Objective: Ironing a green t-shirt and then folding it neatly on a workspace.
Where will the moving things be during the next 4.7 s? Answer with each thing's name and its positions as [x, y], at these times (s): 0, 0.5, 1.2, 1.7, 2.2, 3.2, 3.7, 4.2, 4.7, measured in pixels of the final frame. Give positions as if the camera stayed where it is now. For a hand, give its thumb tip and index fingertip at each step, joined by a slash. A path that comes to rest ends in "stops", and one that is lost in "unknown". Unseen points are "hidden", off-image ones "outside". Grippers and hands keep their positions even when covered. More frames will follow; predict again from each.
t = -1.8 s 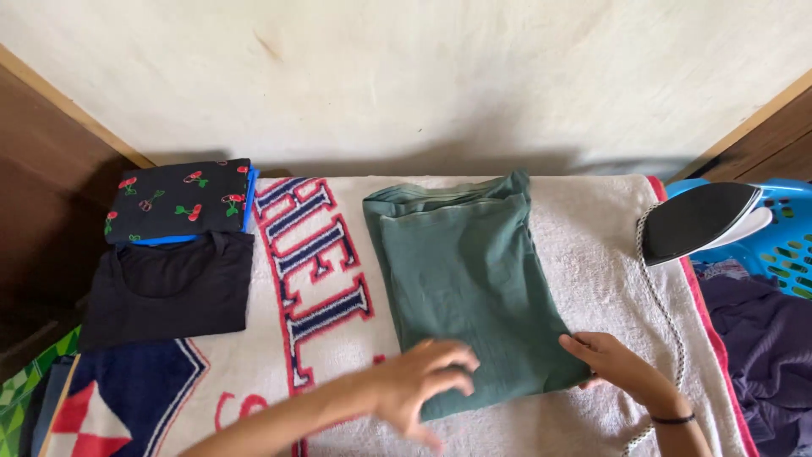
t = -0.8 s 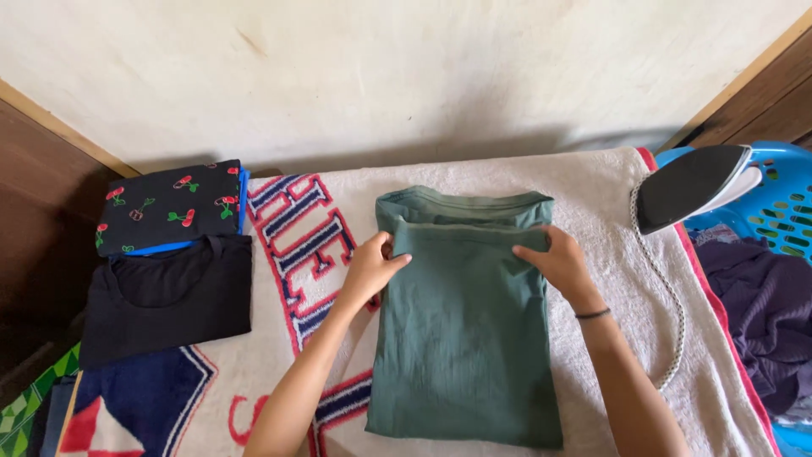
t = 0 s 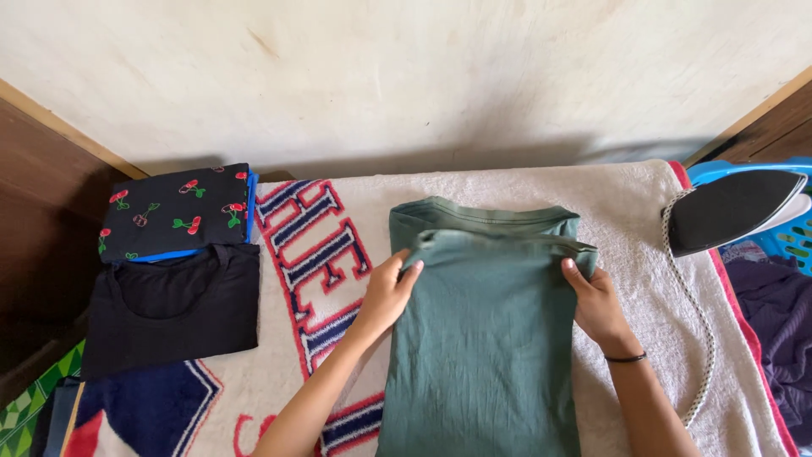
left hand: [420, 266]/[414, 257] [434, 266]/[422, 250] [418, 236]/[405, 229] [434, 233]/[418, 215] [455, 241]/[443, 229] [434, 248]/[430, 232] [425, 233]/[427, 220] [393, 316]/[430, 302] [403, 345]/[453, 334]
right hand: [563, 264]/[552, 264] [554, 264]/[553, 252] [559, 254]/[567, 239] [534, 235]/[537, 222] [527, 239]/[533, 233] [549, 251]/[552, 233] [559, 237]/[552, 228] [590, 332]/[559, 290] [550, 372]/[517, 338]

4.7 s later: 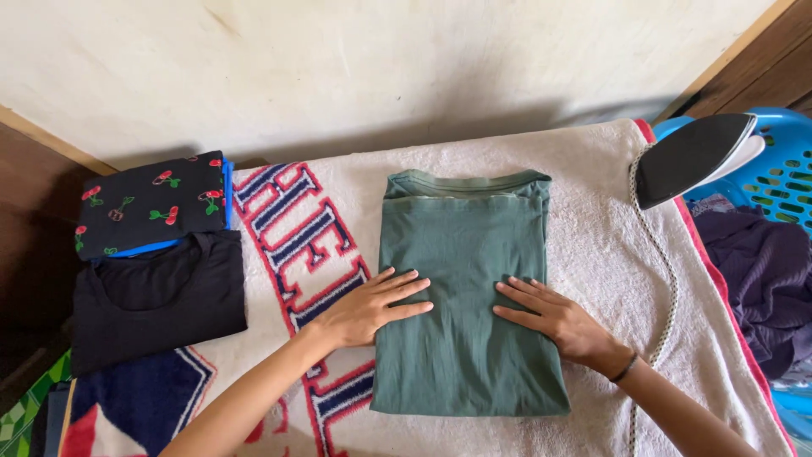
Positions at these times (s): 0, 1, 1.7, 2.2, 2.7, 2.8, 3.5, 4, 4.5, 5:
green t-shirt: [467, 294] [466, 227] [467, 237] [460, 233] [465, 228] [467, 230] [480, 230] [468, 227] [483, 119] [445, 228]
left hand: [384, 321]/[431, 306] [388, 202]/[383, 211] [380, 176]/[376, 185] [381, 172]/[373, 187] [379, 170]/[377, 179] [382, 173]/[378, 183] [431, 208]/[407, 191] [514, 262]/[530, 227] [438, 95]/[472, 99] [362, 265]/[354, 252]
right hand: [527, 335]/[494, 305] [541, 199]/[546, 207] [549, 177]/[543, 193] [543, 187]/[540, 176] [551, 182]/[548, 171] [545, 183]/[540, 175] [560, 178]/[567, 195] [543, 192]/[545, 215] [557, 192]/[506, 217] [514, 212]/[525, 211]

